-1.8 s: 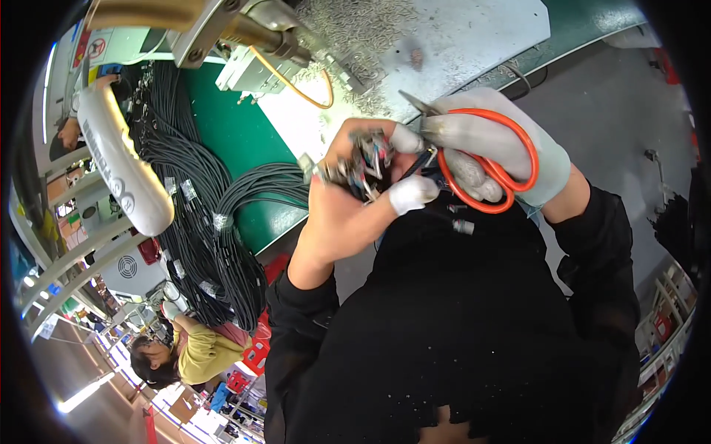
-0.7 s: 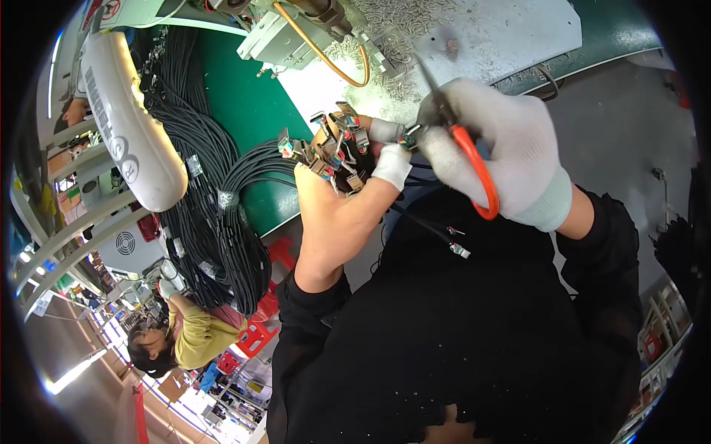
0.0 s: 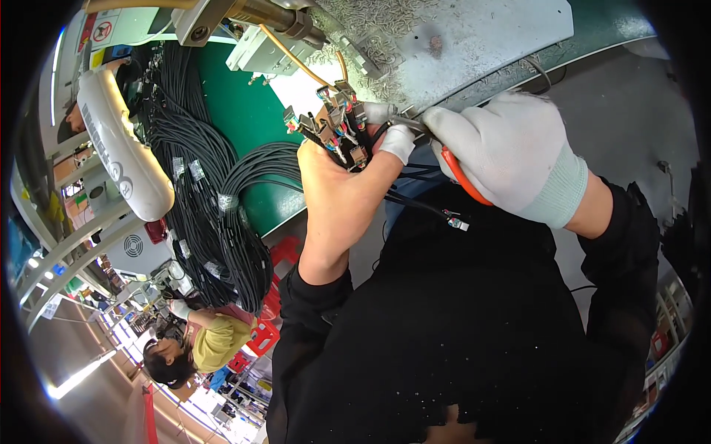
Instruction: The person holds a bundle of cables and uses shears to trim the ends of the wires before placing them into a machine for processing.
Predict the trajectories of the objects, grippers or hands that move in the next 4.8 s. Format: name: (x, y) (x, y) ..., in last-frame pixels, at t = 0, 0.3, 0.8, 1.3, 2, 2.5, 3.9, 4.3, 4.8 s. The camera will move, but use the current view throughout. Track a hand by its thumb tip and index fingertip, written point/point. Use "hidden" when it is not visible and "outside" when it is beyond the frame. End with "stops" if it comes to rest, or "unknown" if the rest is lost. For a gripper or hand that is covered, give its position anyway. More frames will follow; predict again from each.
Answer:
red-handled shears: (447, 155) (442, 158) (426, 152) (431, 150) (391, 40) (390, 45) (442, 149) (477, 129) (472, 149)
bundle of black cables with connectors: (342, 139) (341, 169) (318, 147) (325, 141) (329, 142) (329, 139) (339, 158) (366, 156) (374, 213)
left hand: (400, 136)/(383, 122) (383, 137)/(360, 110) (376, 129)/(348, 106) (380, 125)/(366, 118) (334, 70)/(329, 76) (333, 69)/(336, 82) (387, 161)/(386, 148) (408, 143)/(403, 130) (406, 165)/(407, 139)
right hand: (458, 138)/(447, 121) (426, 156)/(424, 138) (416, 140)/(417, 127) (411, 159)/(406, 149) (356, 43)/(387, 44) (358, 46)/(376, 61) (416, 144)/(423, 135) (445, 141)/(456, 123) (438, 124)/(447, 165)

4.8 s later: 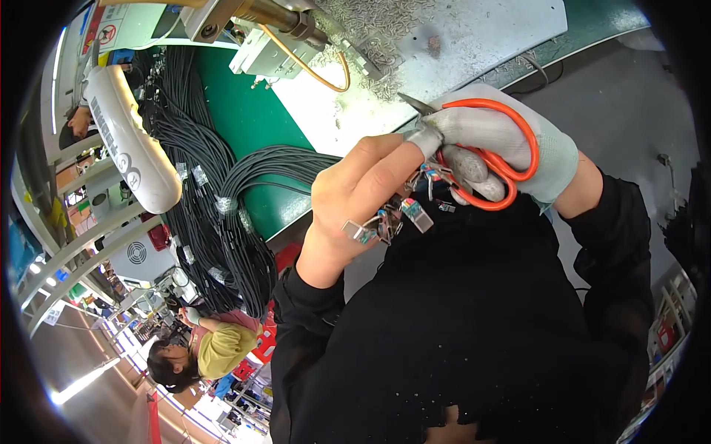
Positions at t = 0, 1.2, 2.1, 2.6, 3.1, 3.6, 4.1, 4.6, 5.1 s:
red-handled shears: (472, 144) (439, 151) (447, 153) (448, 112) (390, 38) (390, 44) (390, 42) (480, 93) (456, 111)
bundle of black cables with connectors: (378, 211) (334, 144) (338, 146) (331, 179) (335, 143) (342, 149) (342, 147) (305, 154) (363, 172)
left hand: (408, 164)/(408, 137) (388, 130)/(375, 111) (391, 127)/(379, 120) (332, 121)/(333, 114) (336, 73)/(338, 78) (337, 81)/(341, 102) (339, 74)/(342, 91) (329, 133)/(341, 143) (415, 165)/(392, 155)
right hand: (437, 121)/(448, 161) (435, 137)/(428, 114) (420, 158)/(424, 157) (416, 116)/(425, 124) (353, 57)/(378, 62) (358, 54)/(383, 70) (359, 62)/(380, 66) (456, 91)/(476, 83) (407, 109)/(436, 143)

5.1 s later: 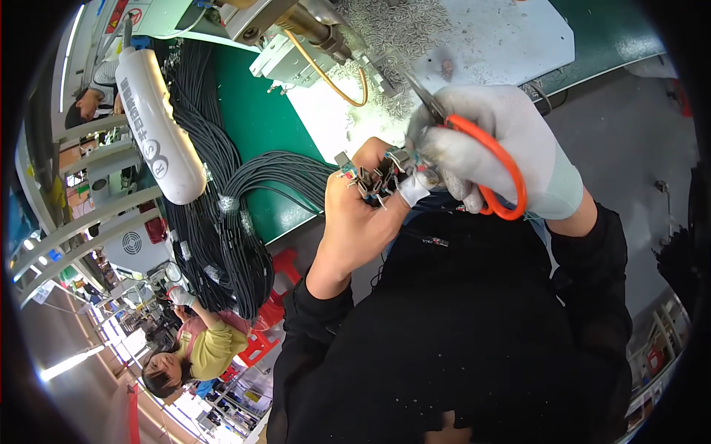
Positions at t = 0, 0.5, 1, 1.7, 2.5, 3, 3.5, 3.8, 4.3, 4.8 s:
red-handled shears: (467, 133) (469, 134) (454, 195) (469, 181) (463, 184) (457, 171) (409, 58) (408, 57) (407, 59) (492, 85)
bundle of black cables with connectors: (372, 183) (366, 191) (357, 178) (366, 162) (363, 167) (369, 194) (353, 160) (352, 152) (349, 153) (348, 180)
left hand: (421, 180)/(401, 169) (418, 173)/(398, 155) (409, 166)/(407, 154) (427, 157)/(409, 140) (417, 150)/(397, 135) (388, 143)/(390, 133) (352, 82)/(352, 80) (356, 80)/(354, 89) (358, 77)/(351, 100) (326, 120)/(334, 125)
right hand: (424, 128)/(445, 161) (438, 131)/(438, 156) (439, 175)/(446, 163) (467, 165)/(468, 140) (441, 176)/(451, 162) (433, 170)/(447, 167) (375, 54)/(405, 75) (376, 64)/(405, 81) (375, 78)/(381, 74) (457, 87)/(473, 94)

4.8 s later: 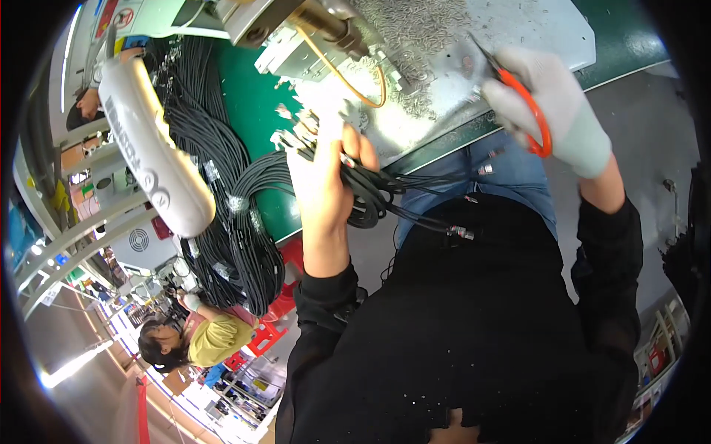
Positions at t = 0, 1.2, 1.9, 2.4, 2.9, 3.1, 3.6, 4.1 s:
red-handled shears: (513, 87) (464, 178) (481, 199) (476, 196) (470, 190) (477, 153) (435, 176) (433, 185)
bundle of black cables with connectors: (361, 183) (362, 182) (378, 212) (375, 183) (373, 164) (379, 196) (339, 163) (337, 172)
left hand: (337, 120)/(346, 125) (415, 172)/(413, 153) (432, 171)/(409, 146) (436, 171)/(418, 153) (420, 158)/(414, 141) (387, 131)/(384, 120) (384, 145)/(369, 138) (385, 155)/(369, 147)
right hand: (477, 87)/(492, 94) (453, 163)/(454, 145) (454, 207)/(464, 194) (459, 190)/(470, 171) (449, 189)/(452, 185) (451, 149)/(458, 147) (439, 172)/(440, 149) (436, 175)/(438, 155)

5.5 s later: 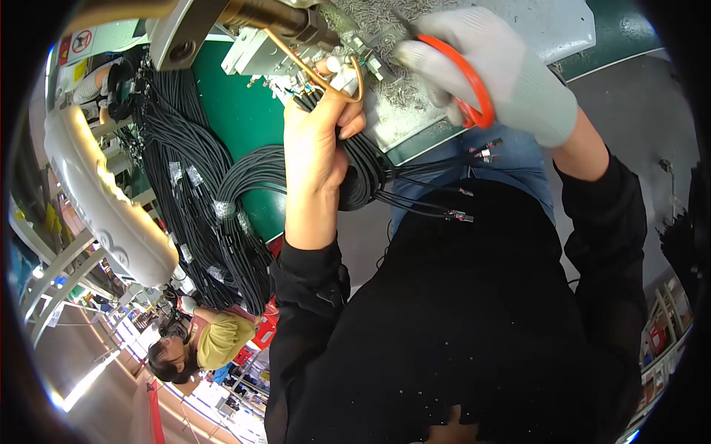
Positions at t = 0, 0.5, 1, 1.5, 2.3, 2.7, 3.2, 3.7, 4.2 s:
red-handled shears: (447, 60) (413, 33) (410, 36) (409, 34) (409, 37) (408, 36) (429, 61) (477, 130) (512, 177)
bundle of black cables with connectors: (355, 164) (352, 155) (354, 158) (354, 157) (354, 158) (355, 155) (349, 165) (387, 169) (390, 226)
left hand: (343, 79)/(335, 73) (347, 68)/(340, 74) (350, 75)/(341, 82) (354, 68)/(337, 73) (349, 65)/(341, 65) (354, 65)/(340, 74) (318, 86)/(325, 89) (443, 179)/(421, 146) (445, 186)/(451, 184)
right hand: (417, 55)/(436, 64) (375, 40)/(414, 68) (371, 41)/(417, 65) (371, 40)/(408, 65) (372, 42)/(403, 69) (373, 54)/(405, 64) (404, 69)/(424, 76) (447, 124)/(456, 101) (488, 161)/(493, 187)

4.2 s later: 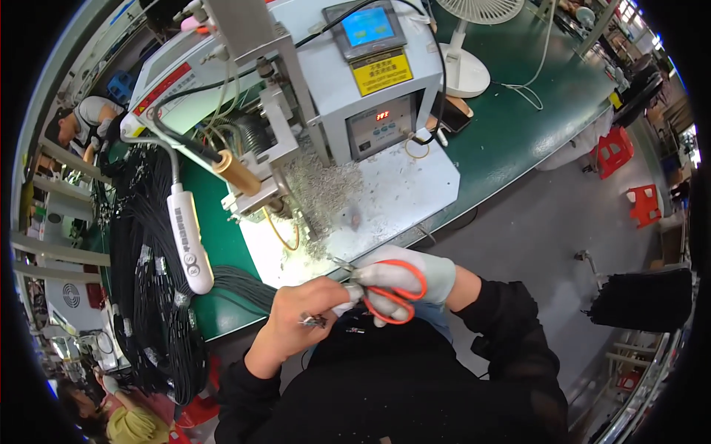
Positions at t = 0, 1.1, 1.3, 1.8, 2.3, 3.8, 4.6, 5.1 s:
red-handled shears: (380, 286) (364, 305) (359, 297) (364, 254) (333, 208) (330, 209) (333, 208) (354, 242)
bundle of black cables with connectors: (309, 316) (286, 291) (290, 290) (289, 303) (286, 277) (283, 282) (283, 278) (286, 292)
left hand: (343, 296)/(345, 293) (324, 275)/(317, 269) (331, 274)/(319, 270) (299, 255)/(297, 251) (290, 225)/(289, 226) (292, 221)/(288, 222) (292, 223)/(288, 230) (280, 241)/(283, 242)
right hand: (364, 278)/(371, 294) (347, 306)/(346, 291) (349, 288)/(351, 279) (347, 257)/(357, 263) (308, 212)/(325, 225) (305, 212)/(321, 225) (308, 215)/(314, 222) (338, 247)/(344, 251)

